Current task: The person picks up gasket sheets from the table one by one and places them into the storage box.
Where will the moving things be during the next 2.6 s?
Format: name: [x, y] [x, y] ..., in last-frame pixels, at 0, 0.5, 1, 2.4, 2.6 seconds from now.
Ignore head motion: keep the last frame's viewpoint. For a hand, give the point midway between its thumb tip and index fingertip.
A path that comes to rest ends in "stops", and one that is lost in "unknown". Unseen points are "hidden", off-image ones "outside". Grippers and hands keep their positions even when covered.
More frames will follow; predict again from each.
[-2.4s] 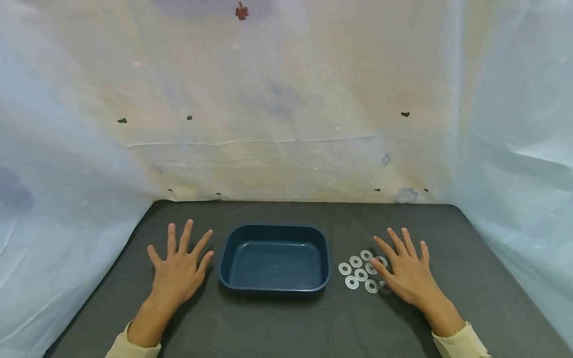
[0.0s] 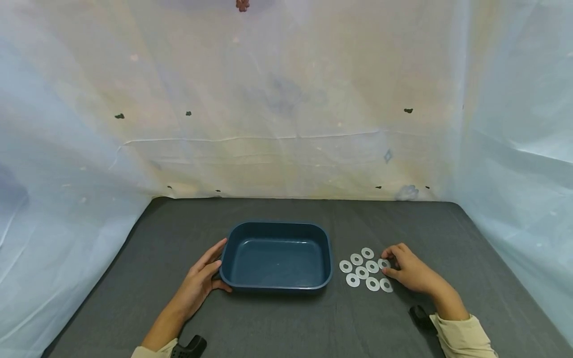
silver metal ring gasket: [383, 265] [388, 264] [387, 264] [387, 250] [381, 247]
right hand: [379, 267] [382, 266] [382, 269] [379, 253] [374, 249]

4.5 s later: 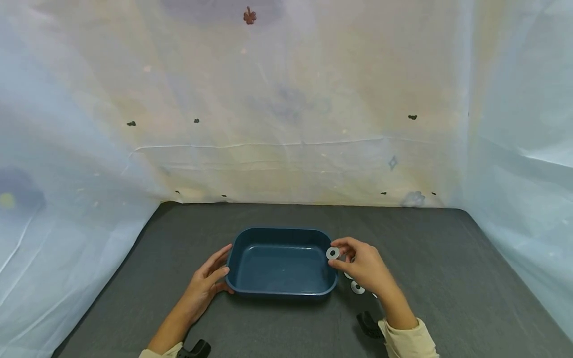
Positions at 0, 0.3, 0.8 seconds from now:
silver metal ring gasket: [333, 254] [333, 254] [315, 261]

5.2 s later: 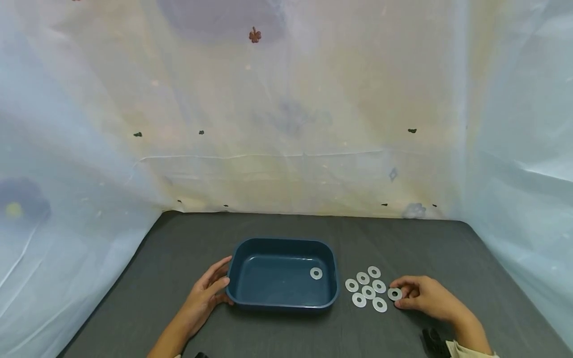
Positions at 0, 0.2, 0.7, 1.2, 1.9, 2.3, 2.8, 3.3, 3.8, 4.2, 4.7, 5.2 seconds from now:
silver metal ring gasket: [395, 294] [395, 294] [395, 293] [395, 290] [393, 283] [394, 277] [390, 276] [384, 275] [372, 277] [364, 278] [355, 279] [343, 281]
right hand: [390, 299] [389, 298] [390, 298] [390, 294] [387, 287] [387, 280] [383, 278] [376, 277] [365, 279] [358, 281] [349, 281] [337, 284]

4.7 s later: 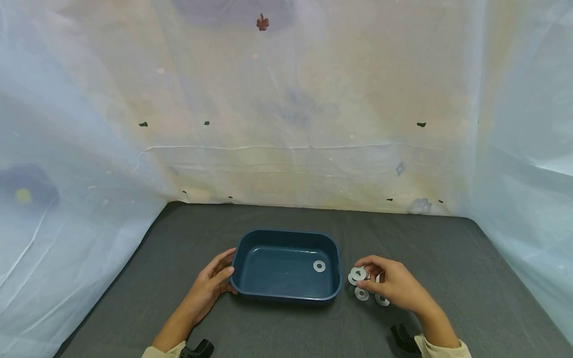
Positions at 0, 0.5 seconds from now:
silver metal ring gasket: [358, 273] [346, 275]
right hand: [352, 276] [340, 278]

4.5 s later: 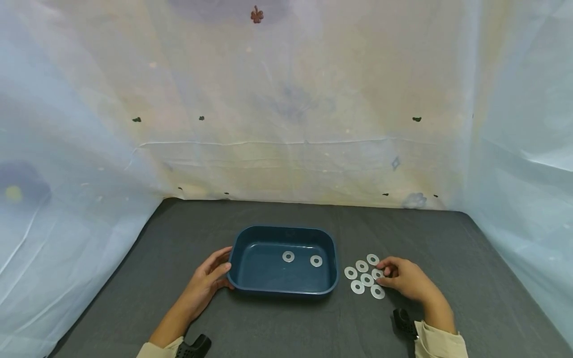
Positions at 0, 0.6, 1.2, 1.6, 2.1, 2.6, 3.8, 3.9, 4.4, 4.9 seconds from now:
silver metal ring gasket: [378, 275] [383, 272] [382, 273] [382, 273] [382, 273] [381, 272] [381, 265] [380, 264] [379, 261] [379, 258]
right hand: [373, 278] [377, 274] [375, 277] [376, 277] [376, 276] [376, 275] [375, 264] [374, 264] stops

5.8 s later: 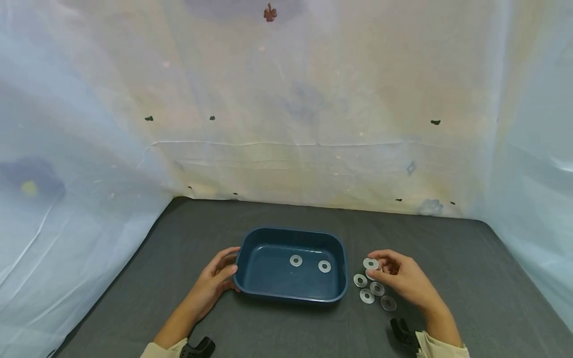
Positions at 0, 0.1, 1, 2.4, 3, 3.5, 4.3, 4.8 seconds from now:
silver metal ring gasket: [371, 264] [369, 264] [351, 266] [329, 271] [311, 277] stops
right hand: [365, 266] [364, 266] [346, 268] [334, 263] [338, 263] [368, 259] [386, 264] [386, 267]

